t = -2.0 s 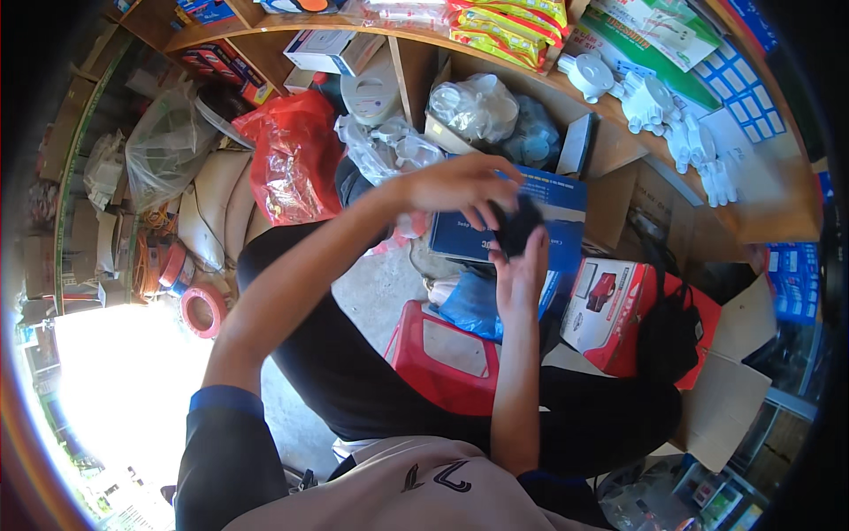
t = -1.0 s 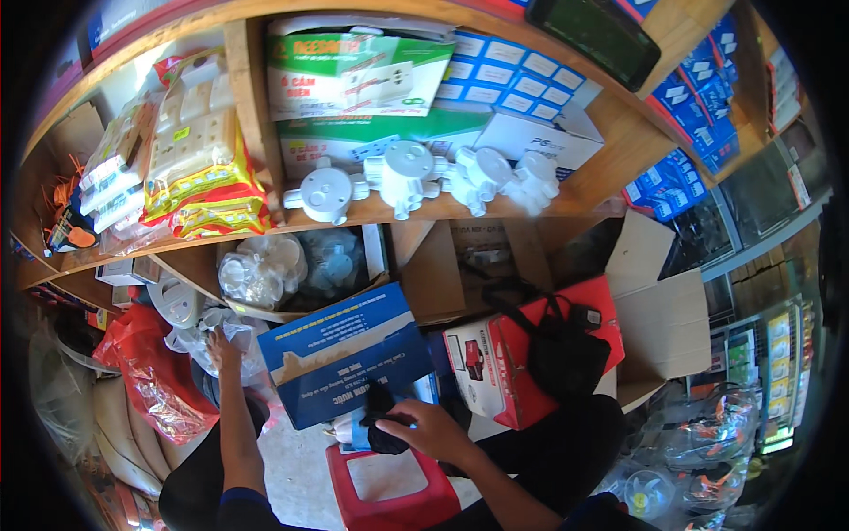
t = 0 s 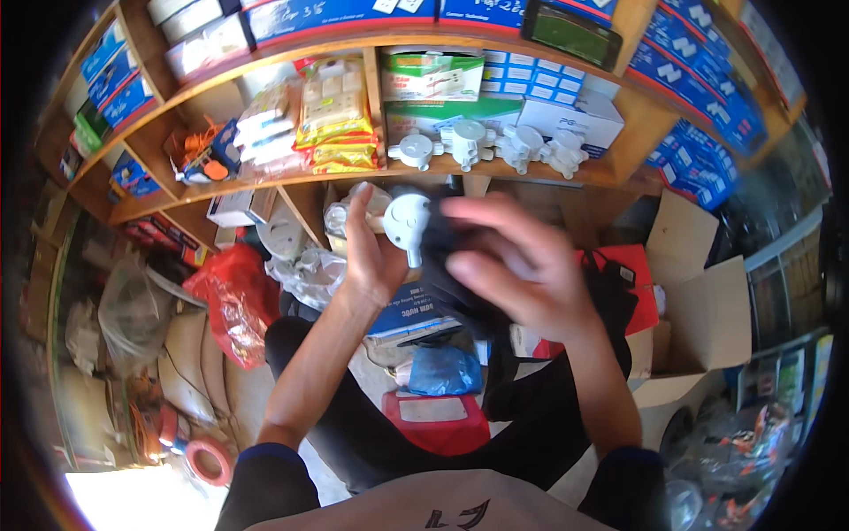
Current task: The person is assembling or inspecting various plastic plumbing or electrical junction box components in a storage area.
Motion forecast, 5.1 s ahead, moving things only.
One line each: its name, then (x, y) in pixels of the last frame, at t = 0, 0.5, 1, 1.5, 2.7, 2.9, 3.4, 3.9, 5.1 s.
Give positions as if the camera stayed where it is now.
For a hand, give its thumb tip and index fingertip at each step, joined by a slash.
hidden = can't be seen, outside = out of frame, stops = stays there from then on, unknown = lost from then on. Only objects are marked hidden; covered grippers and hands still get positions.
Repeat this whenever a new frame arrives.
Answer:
black cloth: (458, 276) (375, 201) (429, 216) (427, 235) (432, 207) (438, 219) (447, 192) (452, 218) (463, 222)
white round plastic junction box: (407, 223) (408, 230) (409, 236) (410, 242) (423, 238) (415, 215) (411, 190) (407, 187) (427, 243)
left hand: (363, 189)/(407, 185) (332, 210)/(362, 189) (404, 204)/(433, 193) (385, 209)/(417, 203) (432, 235)/(431, 219) (432, 235)/(417, 206) (430, 207)/(418, 187) (391, 198)/(403, 172) (416, 198)/(452, 214)
right hand: (466, 269)/(453, 202) (366, 265)/(345, 217) (426, 204)/(436, 204) (415, 195)/(422, 207) (441, 194)/(452, 203) (442, 177)/(450, 202) (451, 162)/(460, 176) (455, 165)/(452, 178) (486, 145)/(486, 138)

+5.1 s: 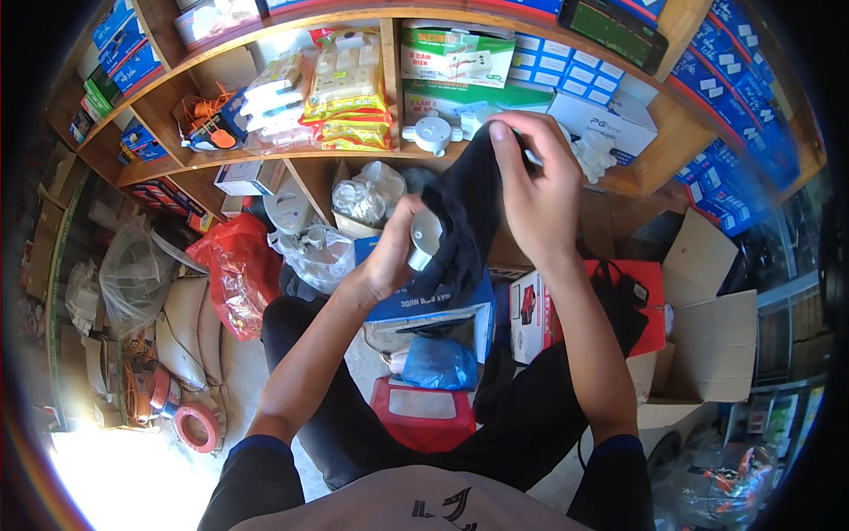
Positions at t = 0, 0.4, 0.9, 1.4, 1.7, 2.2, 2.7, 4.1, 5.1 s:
black cloth: (464, 219) (432, 226) (415, 233) (403, 254) (416, 239) (419, 245) (431, 251) (458, 220) (428, 198)
white round plastic junction box: (426, 235) (396, 211) (380, 209) (377, 203) (387, 205) (381, 226) hidden (423, 214) (400, 206)
left hand: (417, 185)/(456, 207) (394, 175)/(435, 183) (355, 175)/(393, 188) (348, 175)/(377, 175) (359, 169)/(384, 169) (381, 184)/(407, 198) (398, 196)/(430, 204) (453, 228)/(423, 179) (419, 189)/(446, 183)
right hand: (498, 134)/(500, 126) (417, 255)/(423, 172) (407, 216)/(435, 220) (415, 204)/(420, 223) (435, 183)/(438, 231) (412, 245)/(433, 180) (423, 217)/(460, 207) (449, 173)/(469, 202) (435, 203)/(450, 180)

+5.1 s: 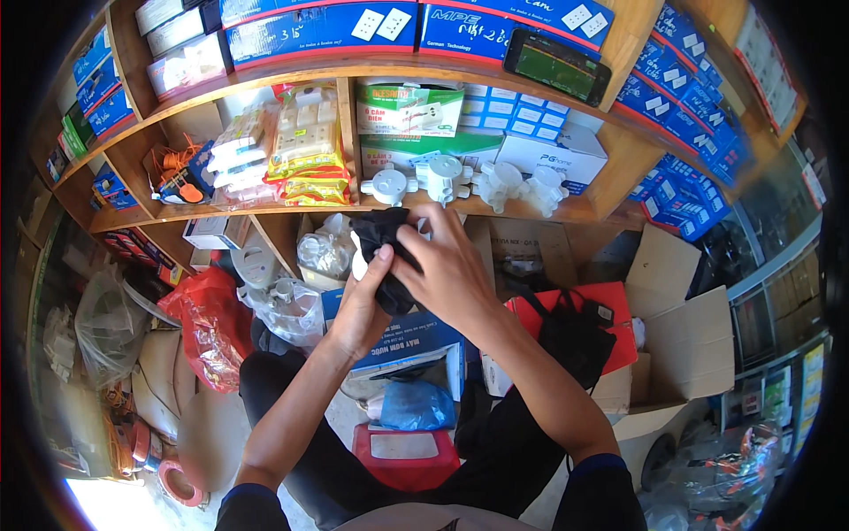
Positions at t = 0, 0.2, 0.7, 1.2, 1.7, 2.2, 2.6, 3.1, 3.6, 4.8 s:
black cloth: (386, 252) (366, 258) (385, 249) (381, 289) (368, 286) (376, 274) (374, 287) (381, 280) (367, 276) (387, 281)
white round plastic junction box: (361, 260) (362, 259) (366, 258) (364, 313) (369, 309) hidden hidden hidden (349, 296) (373, 257)
left hand: (378, 243)/(403, 235) (343, 235)/(379, 233) (392, 243)/(397, 261) (377, 250)/(396, 288) (358, 250)/(378, 292) (352, 244)/(390, 285) (354, 234)/(380, 269) (354, 246)/(379, 262) (352, 244)/(376, 255) (368, 249)/(384, 265)
right hand: (393, 257)/(406, 233) (374, 298)/(378, 263) (395, 265)/(390, 256) (369, 308)/(393, 250) (373, 299)/(388, 274) (379, 263)/(394, 273) (376, 294)/(395, 277) (377, 275)/(387, 285) (360, 299)/(392, 278) (390, 258)/(391, 284)

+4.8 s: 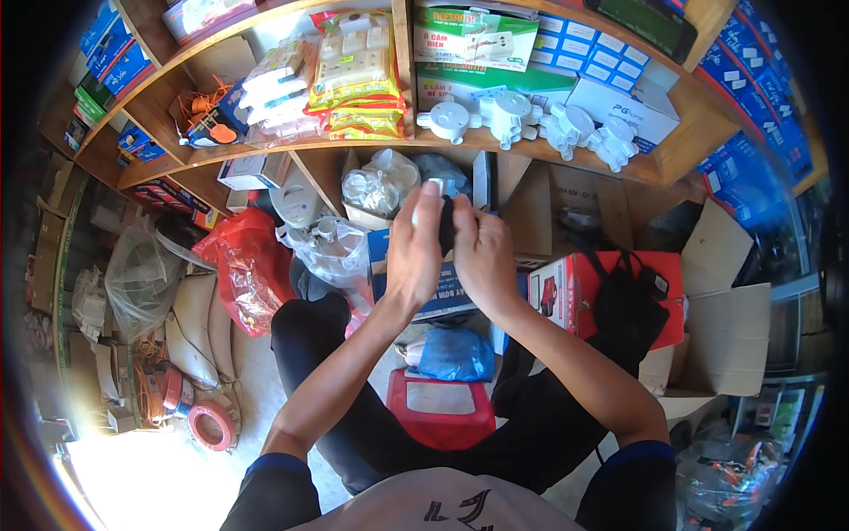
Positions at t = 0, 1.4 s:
black cloth: (447, 226) (432, 242)
left hand: (428, 188)/(444, 207) (410, 188)/(439, 191)
right hand: (454, 199)/(451, 229) (452, 204)/(466, 170)

